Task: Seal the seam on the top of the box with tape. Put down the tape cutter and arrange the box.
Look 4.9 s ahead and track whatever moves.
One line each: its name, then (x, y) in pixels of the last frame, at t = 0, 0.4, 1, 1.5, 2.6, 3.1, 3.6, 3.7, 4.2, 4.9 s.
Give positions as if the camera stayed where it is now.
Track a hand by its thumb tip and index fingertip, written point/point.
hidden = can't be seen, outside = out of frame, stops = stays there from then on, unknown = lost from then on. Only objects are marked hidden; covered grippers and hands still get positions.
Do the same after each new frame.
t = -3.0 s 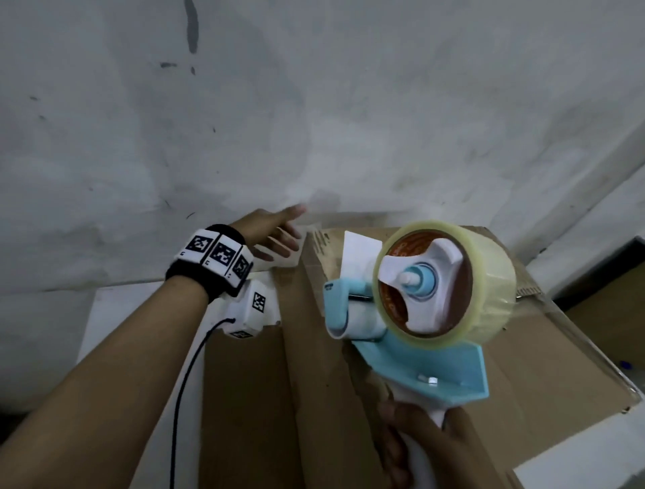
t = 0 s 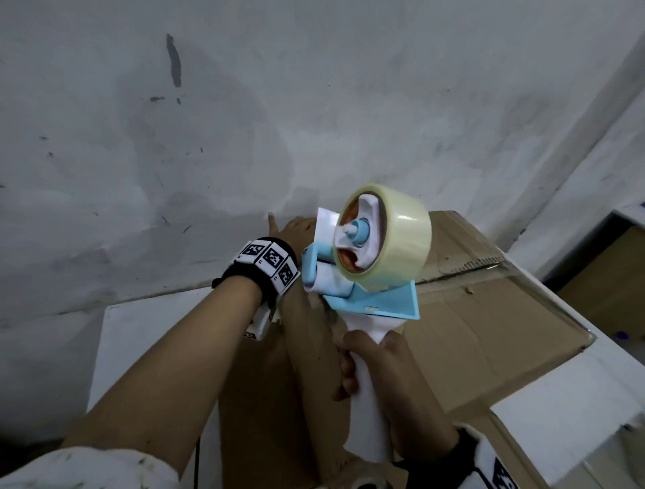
blue and white tape dispenser with clear tape roll: (367, 284) (435, 364) (409, 369) outside outside outside outside outside outside outside
left hand: (320, 243)/(317, 220) (335, 239)/(327, 217) (349, 291)/(341, 256) (387, 315)/(375, 271) (407, 371)/(393, 325) unknown
right hand: (332, 345)/(341, 368) (395, 466)/outside (395, 463)/(414, 486) outside outside unknown

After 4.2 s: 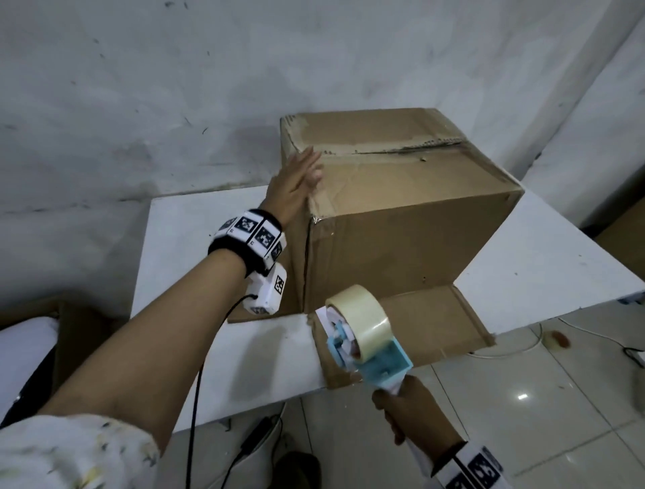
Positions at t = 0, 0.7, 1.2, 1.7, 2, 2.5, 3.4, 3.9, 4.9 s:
blue and white tape dispenser with clear tape roll: (363, 345) (207, 300) (179, 297) (165, 291) stops
left hand: (321, 172)/(321, 152) (129, 297)/(147, 293) (171, 313)/(147, 292) (201, 275)/(179, 256) (305, 234)/(300, 206) (344, 230)/(317, 190) (328, 215)/(310, 181) (314, 162)/(313, 159) (312, 139)/(293, 120)
right hand: (377, 402)/(384, 408) (204, 349)/(223, 318) (180, 338)/(197, 312) (294, 188)/(284, 193) (327, 207)/(318, 197) (332, 218)/(325, 195) (342, 203)/(331, 183) (323, 198)/(328, 182) (288, 102)/(291, 116)

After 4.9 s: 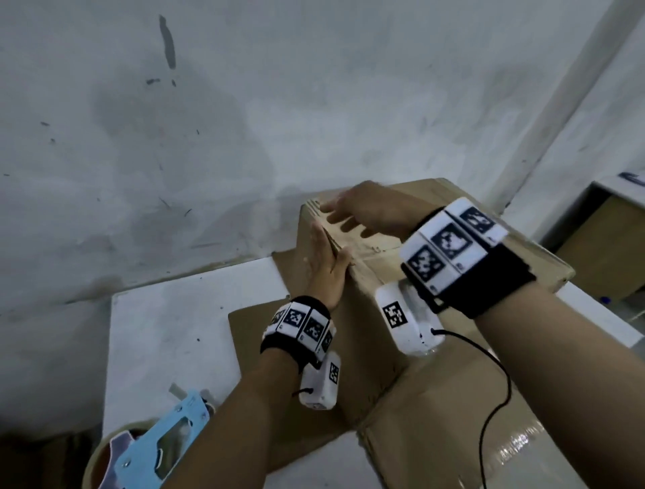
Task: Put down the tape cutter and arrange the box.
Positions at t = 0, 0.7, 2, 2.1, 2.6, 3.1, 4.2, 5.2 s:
large brown cardboard box marked Pico: (423, 302) (423, 302) (403, 305) (407, 302) (431, 304) (449, 290) (460, 318) (477, 322)
left hand: (347, 240)/(317, 214) (308, 207)/(305, 204) (347, 236)/(321, 223) (365, 237)/(330, 228) (443, 299)/(405, 272) (460, 328)/(423, 282) (500, 395)/(442, 359) (519, 400)/(450, 363)
right hand: (333, 212)/(327, 221) (333, 242)/(321, 240) (516, 269)/(503, 246) (528, 266)/(521, 241) (564, 245)/(551, 257) (589, 259)/(573, 234) (612, 303)/(607, 283) outside/(639, 296)

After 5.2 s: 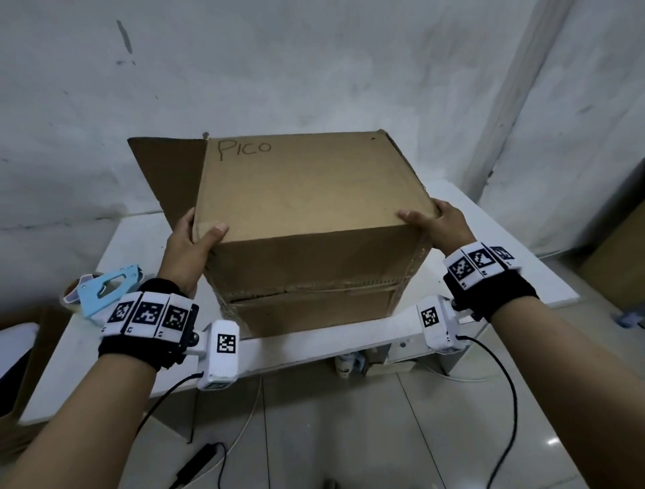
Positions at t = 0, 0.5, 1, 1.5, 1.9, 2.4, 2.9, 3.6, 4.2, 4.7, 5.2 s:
large brown cardboard box marked Pico: (312, 227) (318, 191) (313, 226) (313, 230) (309, 236) (308, 219) (310, 195) (300, 189) (302, 190) (312, 186) (319, 186)
left hand: (220, 222)/(200, 206) (236, 254)/(212, 222) (249, 307)/(215, 268) (243, 240)/(195, 191) (221, 206)/(161, 202) (221, 218)/(193, 218) (272, 210)/(256, 181) (266, 189)/(256, 172) (285, 181)/(274, 166) (307, 178)/(293, 162) (305, 178)/(280, 164)
right hand: (399, 211)/(422, 200) (403, 238)/(431, 213) (387, 232)/(425, 157) (353, 216)/(356, 136) (337, 222)/(333, 158) (353, 224)/(334, 192) (350, 194)/(328, 168) (334, 171)/(335, 165) (355, 169)/(364, 158) (357, 170)/(358, 144) (360, 167)/(358, 144)

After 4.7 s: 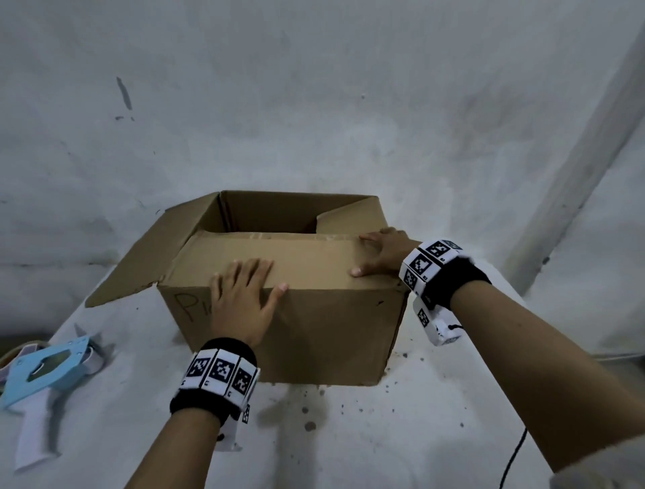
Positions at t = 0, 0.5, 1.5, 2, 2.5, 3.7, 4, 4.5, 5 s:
large brown cardboard box marked Pico: (290, 287) (299, 287) (294, 305) (288, 295) (283, 294) (294, 297) (304, 305) (300, 300) (301, 267)
left hand: (280, 281)/(270, 254) (280, 278)/(253, 254) (295, 320)/(279, 270) (298, 312)/(275, 278) (307, 311)/(278, 277) (303, 306)/(281, 284) (231, 279)/(205, 260) (174, 286)/(172, 286) (193, 238)/(194, 236)
right hand: (352, 271)/(363, 233) (357, 267)/(363, 232) (368, 375)/(347, 341) (329, 269)/(312, 270) (323, 274)/(313, 271) (384, 270)/(394, 253) (389, 273)/(394, 257) (362, 213)/(357, 194) (369, 217)/(365, 209)

